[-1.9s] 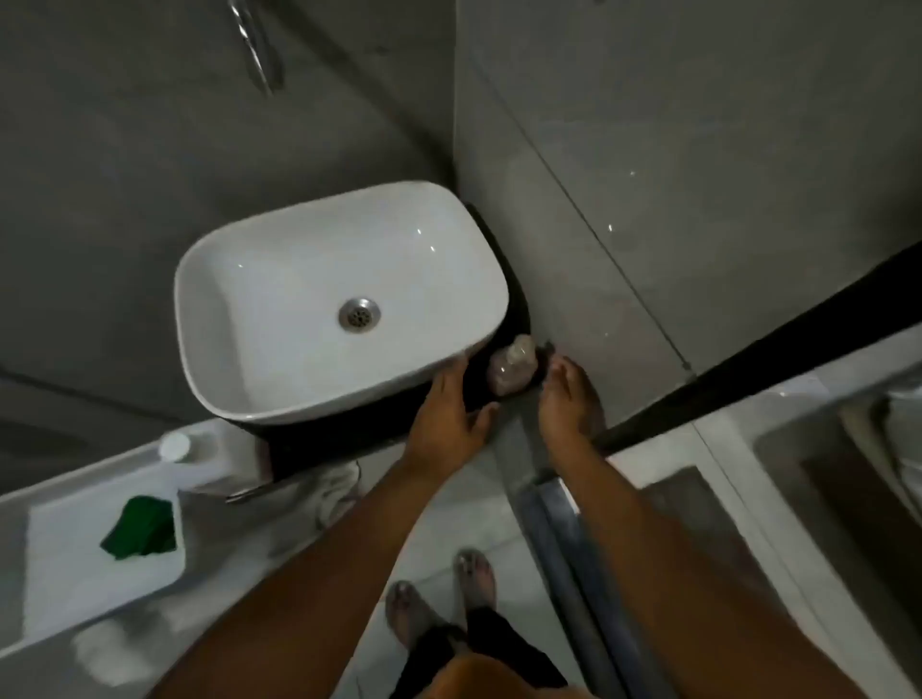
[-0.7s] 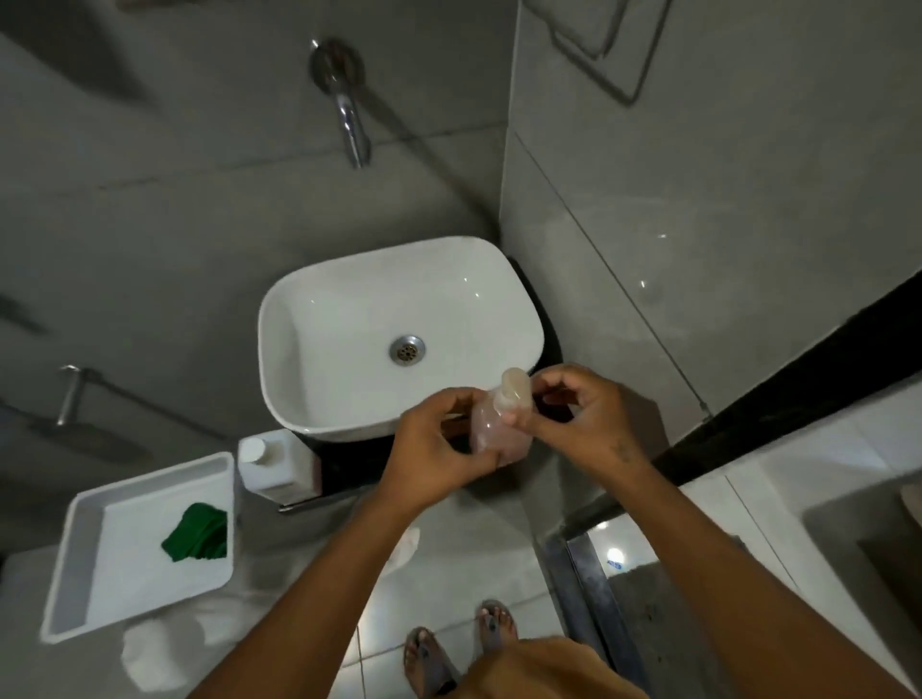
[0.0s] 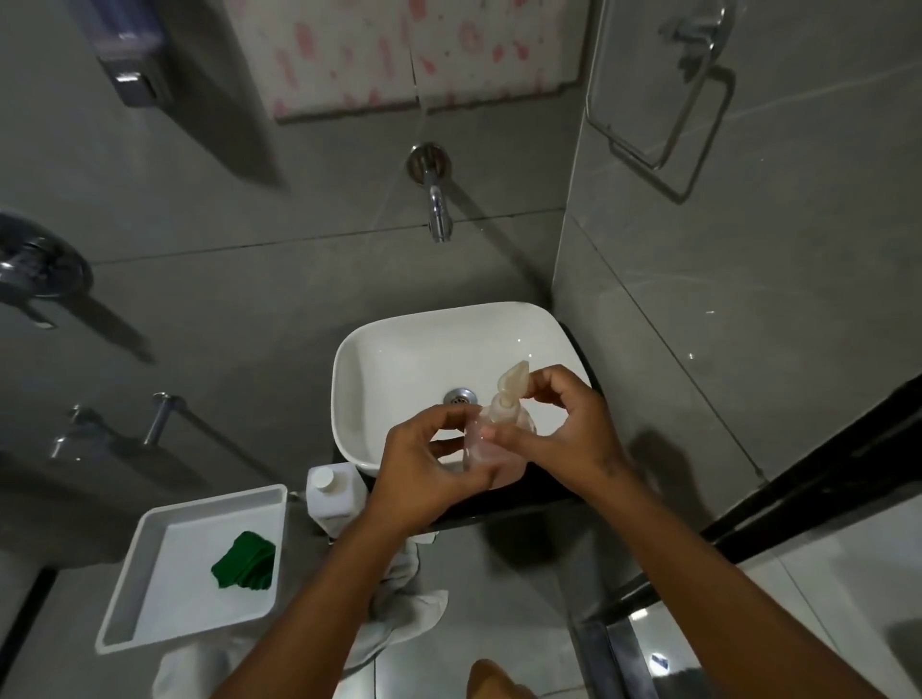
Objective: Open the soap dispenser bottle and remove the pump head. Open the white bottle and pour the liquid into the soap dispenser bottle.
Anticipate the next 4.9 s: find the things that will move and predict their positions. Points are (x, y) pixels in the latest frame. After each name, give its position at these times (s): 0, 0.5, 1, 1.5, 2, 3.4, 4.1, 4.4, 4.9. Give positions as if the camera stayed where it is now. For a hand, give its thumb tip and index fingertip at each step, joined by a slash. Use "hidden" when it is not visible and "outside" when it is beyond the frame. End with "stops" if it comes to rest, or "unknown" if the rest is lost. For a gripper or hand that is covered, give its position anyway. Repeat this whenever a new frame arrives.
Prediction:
clear pink soap dispenser bottle: (497, 447) (498, 452) (495, 446) (468, 456) (381, 501) (540, 471) (593, 463) stops
white pump head with tube: (509, 392) (509, 397) (528, 361) (550, 385) (472, 500) hidden (469, 499) stops
left hand: (493, 459)/(485, 410) (496, 464)/(489, 414) (497, 462)/(487, 411) (468, 479)/(454, 433) (389, 530)/(366, 473) (539, 493)/(528, 456) (586, 479)/(575, 446) (587, 479)/(572, 445) (542, 528)/(516, 493)
right hand: (490, 421)/(513, 394) (486, 421)/(505, 391) (518, 381)/(522, 359) (548, 397)/(555, 363) (469, 503)/(473, 497) (578, 475)/(568, 485) (613, 464)/(609, 461) (614, 466)/(608, 465) (568, 497)/(567, 494)

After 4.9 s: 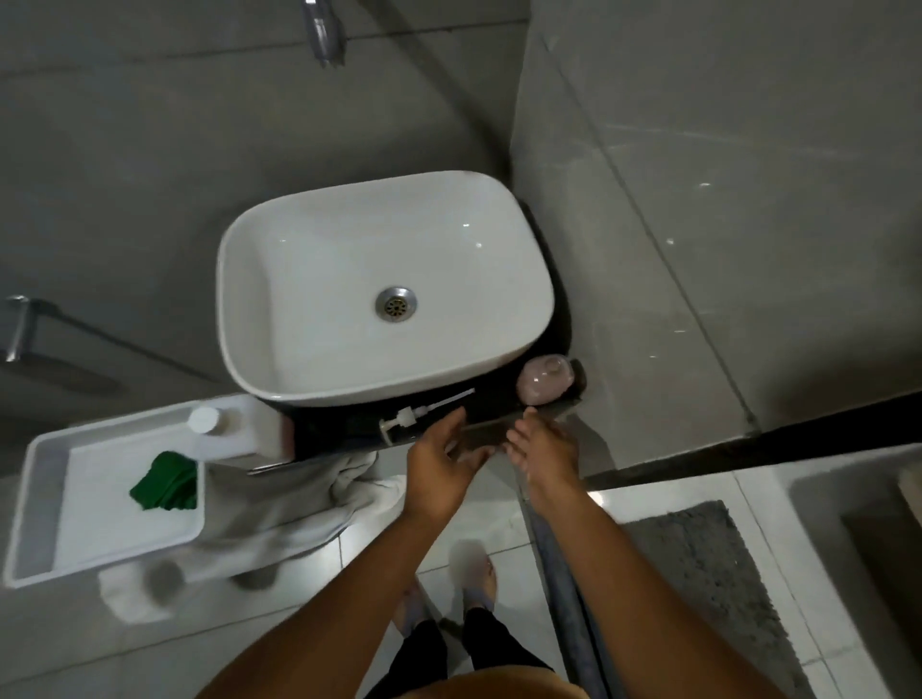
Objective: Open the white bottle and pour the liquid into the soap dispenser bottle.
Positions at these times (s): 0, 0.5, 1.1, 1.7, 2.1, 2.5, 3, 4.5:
white rectangular refill bottle: (245, 432) (245, 432) (237, 435) (204, 384) (198, 376) (218, 386) (215, 424) (245, 433)
small white screw cap: (205, 421) (205, 421) (219, 402) (97, 341) (98, 313) (134, 334) (305, 372) (320, 439)
left hand: (489, 452)/(463, 412) (264, 479)/(212, 453) (253, 466)/(206, 418) (217, 417)/(165, 354) (216, 407)/(164, 340) (232, 418)/(182, 349) (230, 459)/(188, 396) (261, 476)/(230, 428)
right hand: (521, 417)/(520, 414) (266, 438)/(263, 439) (181, 393)/(205, 393) (120, 367)/(62, 355) (80, 367)/(45, 296) (128, 368)/(137, 340) (317, 393)/(293, 349) (517, 408)/(589, 397)

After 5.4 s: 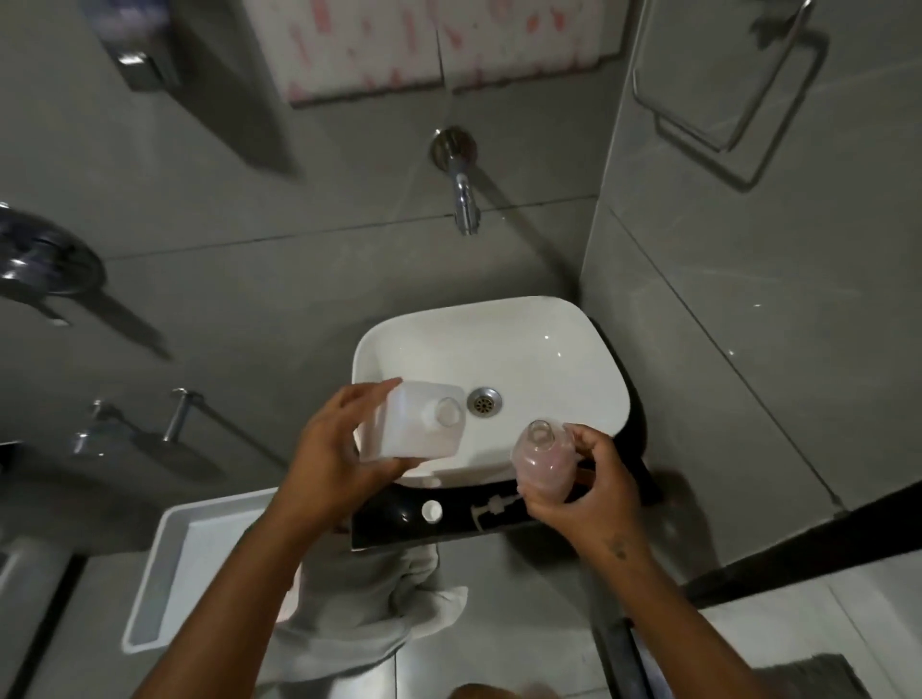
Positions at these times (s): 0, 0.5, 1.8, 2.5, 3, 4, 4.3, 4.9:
clear pink soap dispenser bottle: (545, 460) (509, 440) (507, 433) (505, 433) (507, 435) (511, 439) stops
white rectangular refill bottle: (411, 422) (405, 379) (396, 361) (391, 357) stops
left hand: (418, 466)/(400, 387) (395, 421)/(406, 332) (379, 408)/(405, 319) (373, 410)/(400, 320) stops
right hand: (518, 502)/(557, 432) (489, 480)/(515, 401) (482, 469)/(514, 395) (480, 470)/(512, 396) (483, 470)/(515, 397) (484, 473)/(515, 398) stops

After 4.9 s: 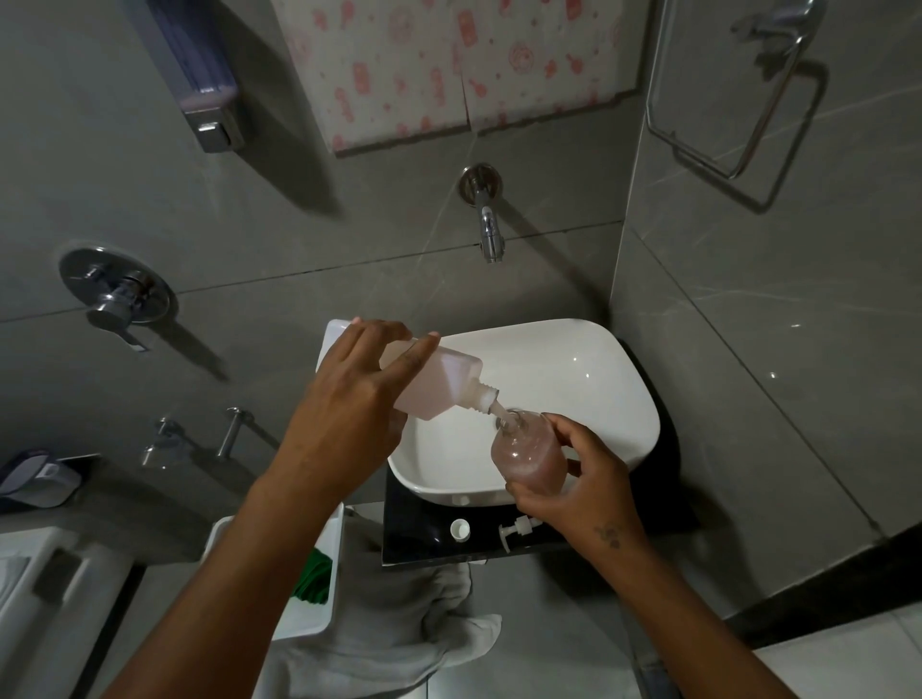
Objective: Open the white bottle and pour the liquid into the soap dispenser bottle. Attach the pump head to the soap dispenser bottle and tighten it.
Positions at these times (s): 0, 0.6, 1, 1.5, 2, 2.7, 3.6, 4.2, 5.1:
clear pink soap dispenser bottle: (529, 453) (529, 454) (530, 454) (528, 457) (534, 457) (587, 500) (604, 510) (663, 538) (570, 502)
white pump head with tube: (520, 527) (520, 527) (520, 527) (520, 527) (520, 527) (520, 527) (520, 527) (533, 522) (503, 424)
white rectangular refill bottle: (412, 375) (414, 377) (416, 379) (418, 385) (412, 412) (373, 529) (393, 514) stops
left hand: (394, 426)/(419, 340) (395, 429)/(420, 343) (396, 431)/(421, 346) (400, 432)/(424, 349) (423, 450)/(402, 378) (386, 559)/(372, 505) (438, 597)/(402, 567) (528, 535)/(527, 519) (499, 439)/(516, 417)
right hand: (507, 490)/(536, 418) (507, 490)/(535, 418) (507, 491)/(537, 418) (505, 494)/(533, 419) (512, 499)/(541, 428) (564, 537)/(599, 478) (576, 548)/(617, 488) (632, 582)/(676, 521) (543, 538)/(582, 481)

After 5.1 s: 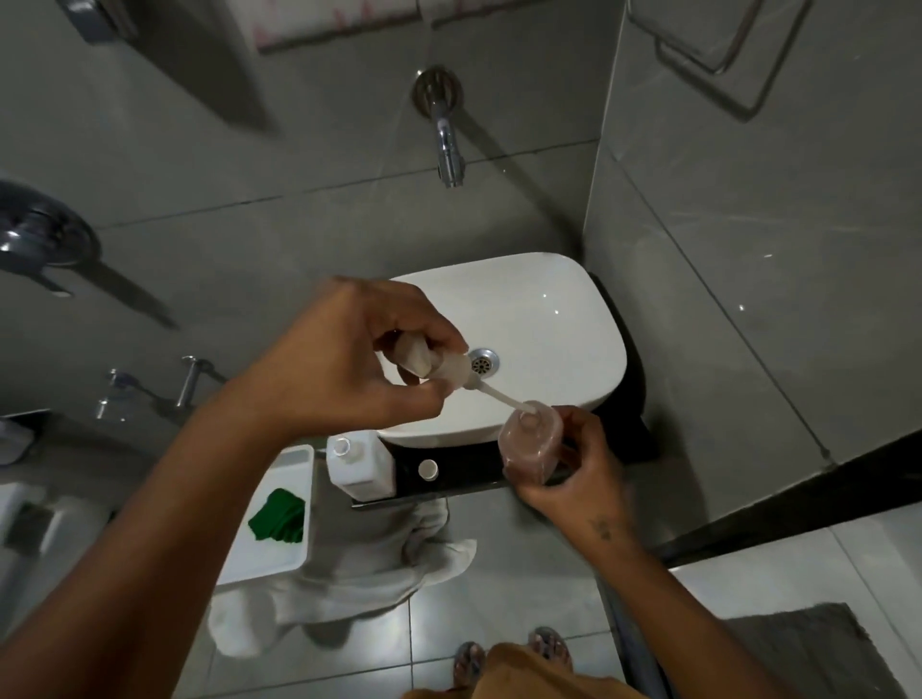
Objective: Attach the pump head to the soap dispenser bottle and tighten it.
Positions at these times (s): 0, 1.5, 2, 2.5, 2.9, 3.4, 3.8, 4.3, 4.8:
clear pink soap dispenser bottle: (530, 442) (511, 447) (516, 443) (513, 437) (507, 443) (504, 446) (511, 446) (522, 433) (526, 426)
white pump head with tube: (449, 368) (503, 393) (517, 396) (508, 394) (501, 397) (496, 397) (511, 381) (519, 377) (540, 373)
left hand: (447, 383)/(465, 359) (514, 422)/(505, 393) (520, 423)/(511, 388) (521, 423)/(512, 386) (511, 421)/(515, 393) (512, 429)/(500, 396) (487, 460)/(505, 388) (533, 467)/(517, 398) (543, 449)/(526, 387)
right hand: (502, 479)/(543, 421) (479, 480)/(524, 416) (485, 478)/(522, 411) (487, 473)/(523, 403) (482, 479)/(517, 410) (483, 482)/(513, 410) (517, 476)/(515, 396) (561, 439)/(559, 397) (524, 392)/(545, 337)

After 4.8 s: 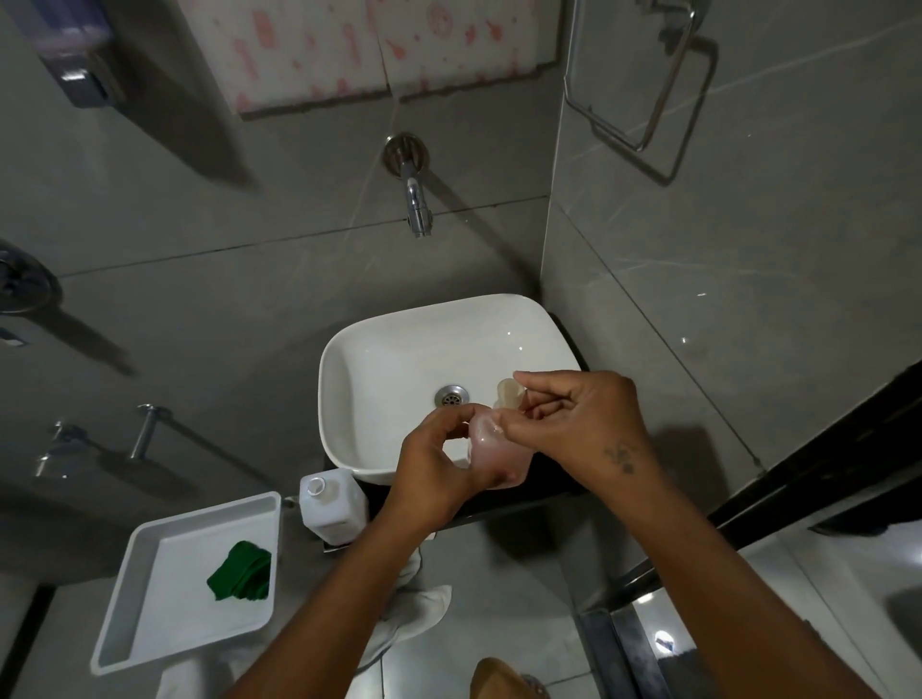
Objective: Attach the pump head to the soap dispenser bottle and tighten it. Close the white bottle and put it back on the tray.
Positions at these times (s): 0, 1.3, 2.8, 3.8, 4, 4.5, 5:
clear pink soap dispenser bottle: (498, 450) (583, 467) (576, 462) stops
white pump head with tube: (509, 398) (590, 451) (592, 440) stops
white rectangular refill bottle: (334, 506) (334, 506) (334, 506) (345, 501) (357, 488) (379, 472) (386, 472)
small white screw cap: hidden (400, 510) (400, 510) (384, 466) (371, 432) (387, 437) (382, 431)
left hand: (514, 473)/(496, 414) (581, 480)/(568, 455) (389, 569)/(354, 568) (363, 533)/(336, 480) (373, 518)/(349, 459) (402, 503)/(370, 431) (411, 495)/(375, 439)
right hand: (496, 417)/(512, 368) (605, 472)/(597, 466) (450, 524)/(458, 516) (384, 483)/(367, 455) (375, 453)/(356, 427) (397, 443)/(364, 434) (351, 426)/(440, 411)

